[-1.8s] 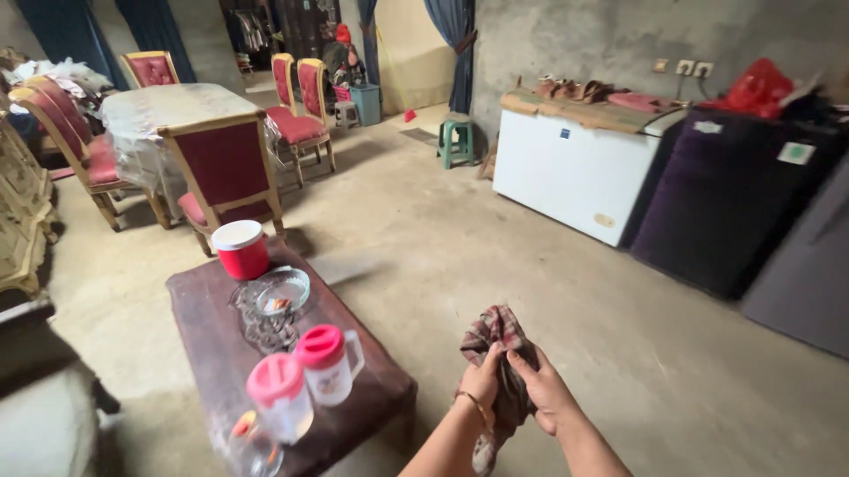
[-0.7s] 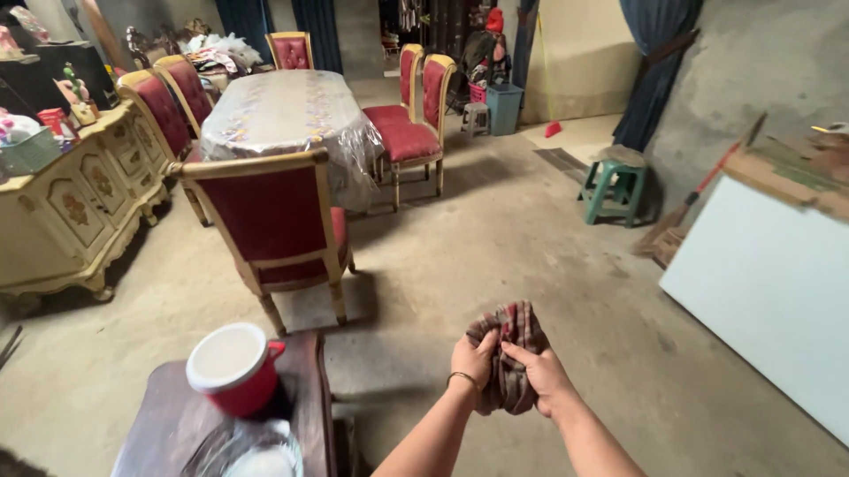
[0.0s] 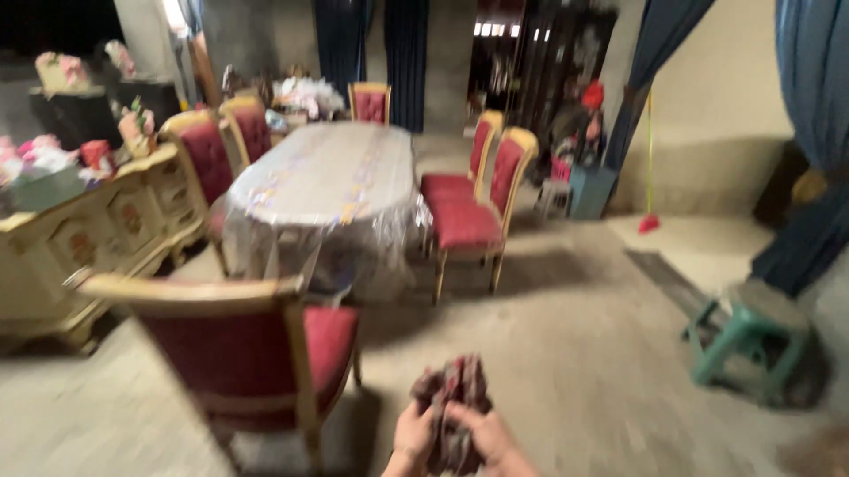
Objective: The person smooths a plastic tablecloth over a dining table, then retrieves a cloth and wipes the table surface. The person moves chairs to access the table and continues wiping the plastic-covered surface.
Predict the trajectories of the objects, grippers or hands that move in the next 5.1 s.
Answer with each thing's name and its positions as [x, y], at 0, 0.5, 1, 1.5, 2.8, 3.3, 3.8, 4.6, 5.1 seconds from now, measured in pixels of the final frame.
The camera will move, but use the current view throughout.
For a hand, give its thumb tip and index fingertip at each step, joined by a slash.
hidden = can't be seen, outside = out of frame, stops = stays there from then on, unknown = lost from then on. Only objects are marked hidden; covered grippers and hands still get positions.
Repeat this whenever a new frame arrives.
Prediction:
brown and red plaid cloth: [451, 404] [457, 263] [406, 200] [349, 196] [346, 171] [340, 177] [298, 193] [290, 207] [357, 181]
left hand: [439, 400]/[439, 383] [450, 263]/[452, 261] [387, 217]/[381, 217] [346, 210]/[337, 206] [288, 195]/[282, 195] [294, 201]/[280, 193] [302, 188]/[290, 185] [301, 197]/[292, 188] [289, 186]/[279, 185]
right hand: [454, 404]/[451, 391] [457, 248]/[459, 247] [407, 199]/[412, 195] [351, 199]/[349, 186] [339, 169]/[338, 169] [338, 176]/[338, 175] [290, 197]/[286, 192] [288, 206]/[290, 206] [352, 186]/[354, 181]

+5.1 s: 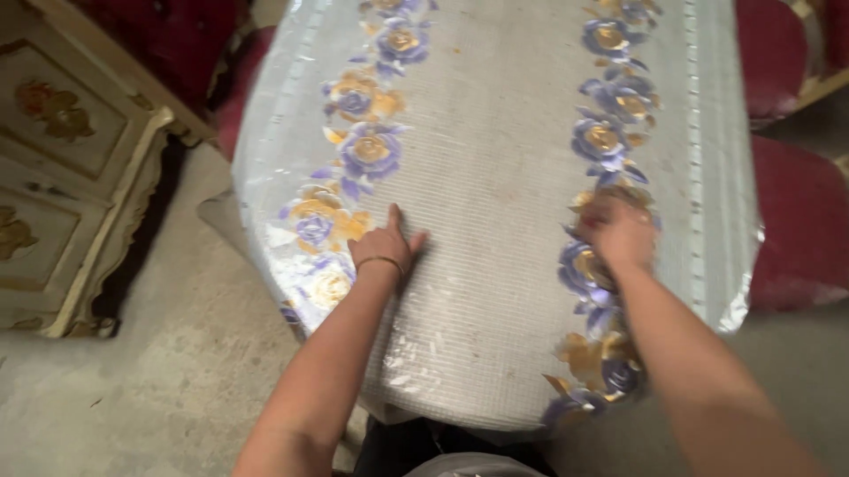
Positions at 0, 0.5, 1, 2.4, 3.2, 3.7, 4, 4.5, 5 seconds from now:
brown and red plaid cloth: [613, 219] [303, 312] [431, 135] [377, 97] [391, 50] [393, 136] [496, 146] [437, 106] [461, 56]
left hand: [421, 237]/[388, 204] [278, 190]/[249, 170] [282, 196]/[255, 177] [323, 166]/[298, 130] [296, 164]/[289, 135] [290, 179]/[293, 147] [296, 150]/[300, 140] [356, 50]/[360, 21] [356, 50]/[362, 23]
right hand: [594, 230]/[601, 207] [299, 330]/[285, 301] [407, 148]/[420, 130] [371, 109]/[361, 86] [373, 59]/[383, 42] [388, 142]/[402, 132] [476, 132]/[497, 133] [434, 110]/[444, 100] [445, 56]/[459, 59]

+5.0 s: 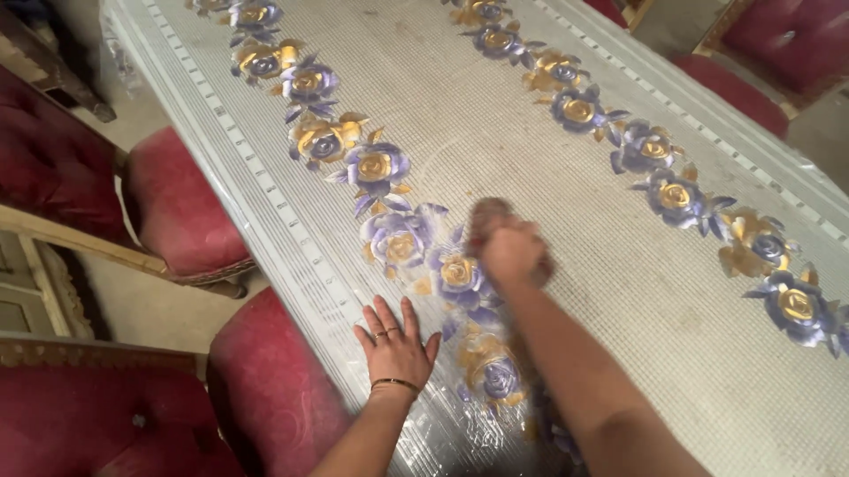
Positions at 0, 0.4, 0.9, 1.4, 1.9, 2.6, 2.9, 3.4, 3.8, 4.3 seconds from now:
brown and red plaid cloth: [501, 238] [466, 305] [514, 192] [514, 217] [493, 213] [516, 184] [451, 285] [457, 309] [401, 422] [476, 265]
left hand: [434, 334]/[402, 300] [443, 322]/[398, 279] [426, 317]/[388, 280] [381, 254]/[358, 244] [410, 286]/[374, 235] [427, 266]/[407, 224] [420, 228]/[392, 201] [424, 226]/[396, 206] [429, 231]/[399, 205] [415, 228]/[392, 204]
right hand: [489, 251]/[497, 240] [471, 305]/[467, 276] [504, 203]/[511, 177] [507, 218]/[511, 198] [480, 206]/[472, 201] [499, 192]/[493, 178] [432, 292]/[419, 279] [437, 325]/[420, 309] [393, 443]/[372, 423] [453, 269]/[456, 256]

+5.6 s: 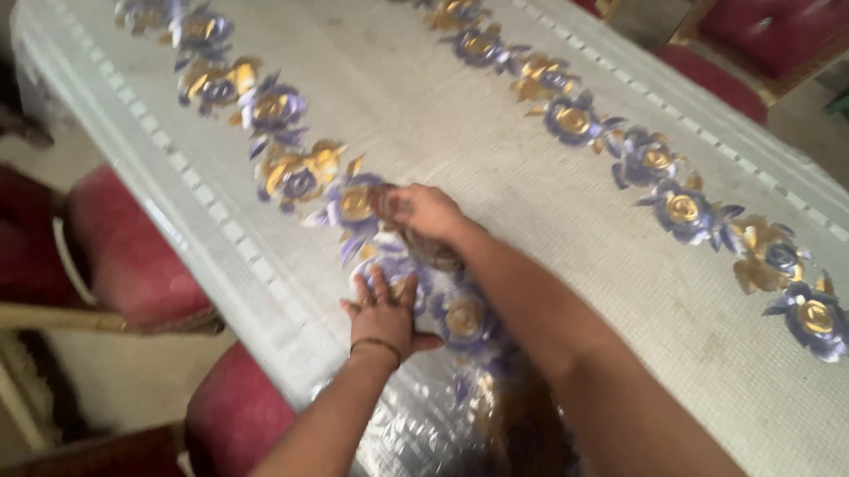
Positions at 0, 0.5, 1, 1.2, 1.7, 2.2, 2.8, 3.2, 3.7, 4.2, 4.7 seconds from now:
brown and red plaid cloth: [411, 225] [451, 151] [353, 250] [373, 323] outside [463, 336] [436, 475] [426, 469] [390, 408] outside outside
left hand: [441, 343]/[410, 274] [277, 260]/[264, 239] [303, 238]/[250, 218] [309, 241]/[255, 221] [302, 244]/[255, 227] [404, 374]/[380, 344] [400, 468]/[387, 416] outside/[275, 424] outside/[67, 454] outside outside/[23, 339]
right hand: [408, 212]/[400, 191] [441, 163]/[440, 135] [355, 280]/[327, 275] [380, 352]/[352, 350] outside [462, 351]/[451, 311] outside/[420, 457] [424, 456]/[423, 414] [406, 385]/[382, 371] outside outside

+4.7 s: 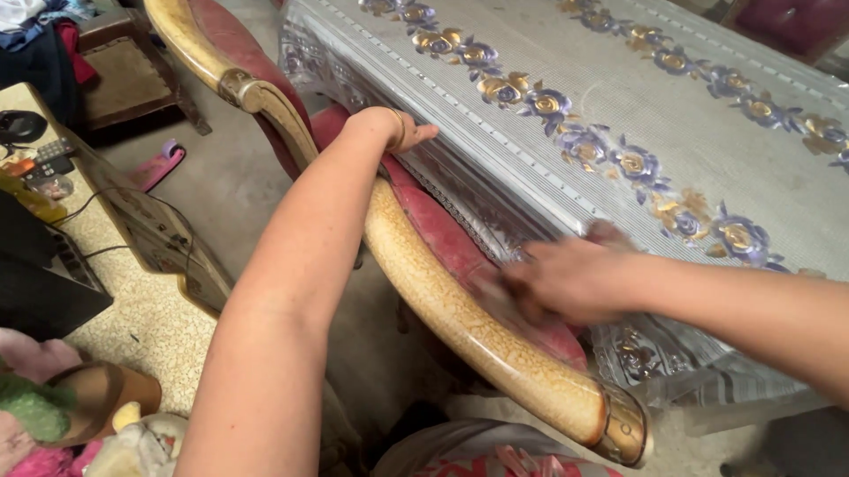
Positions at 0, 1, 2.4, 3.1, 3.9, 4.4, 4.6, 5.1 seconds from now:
brown and red plaid cloth: [550, 281] [519, 129] [545, 140] [451, 92] [469, 119] [414, 74] [392, 54] [408, 55]
left hand: [431, 131]/[420, 126] [400, 82]/[398, 77] [402, 91]/[423, 79] [399, 111]/[420, 98] [353, 79]/[369, 66] [333, 60]/[355, 59] [331, 55]/[353, 55] [330, 46]/[351, 45]
right hand: [555, 309]/[544, 311] [503, 122]/[499, 104] [545, 114]/[569, 121] [437, 99]/[451, 84] [462, 115]/[497, 108] [406, 75]/[422, 69] [381, 62]/[397, 54] [405, 51]/[428, 48]

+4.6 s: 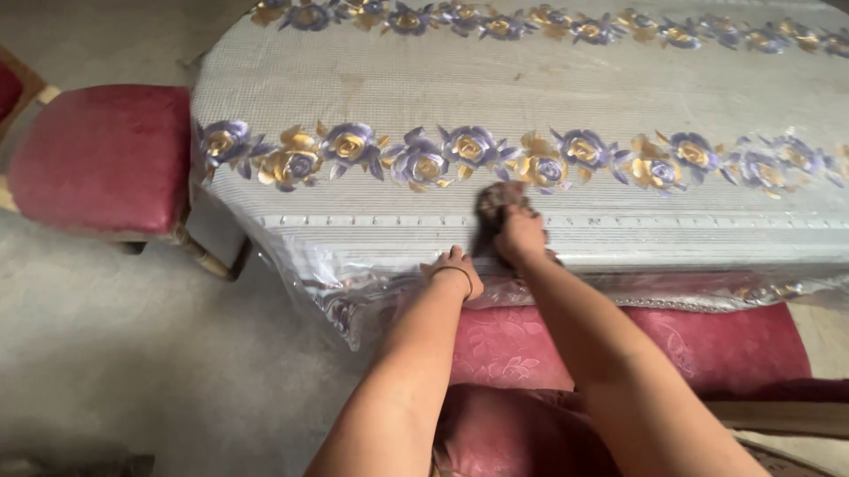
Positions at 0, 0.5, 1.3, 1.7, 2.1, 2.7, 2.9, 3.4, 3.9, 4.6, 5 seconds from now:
brown and red plaid cloth: [507, 219] [544, 209] [357, 188] [534, 187] [505, 155] [347, 160] [518, 181] [271, 204] [568, 167] [470, 107] [625, 115]
left hand: [470, 284]/[465, 255] [463, 277]/[462, 248] [333, 245]/[343, 235] [331, 230]/[338, 230] [315, 160]/[310, 143] [331, 95]/[316, 104] [349, 134]/[345, 127] [363, 152]/[361, 137] [397, 176]/[408, 149] [445, 202]/[469, 164] [484, 152]/[491, 112]
right hand: [505, 238]/[509, 213] [547, 210]/[561, 185] [357, 204]/[363, 182] [531, 169]/[549, 172] [488, 164]/[512, 150] [367, 170]/[365, 156] [504, 187]/[518, 180] [255, 213]/[256, 194] [562, 175]/[578, 163] [458, 127]/[469, 110] [633, 117]/[642, 113]

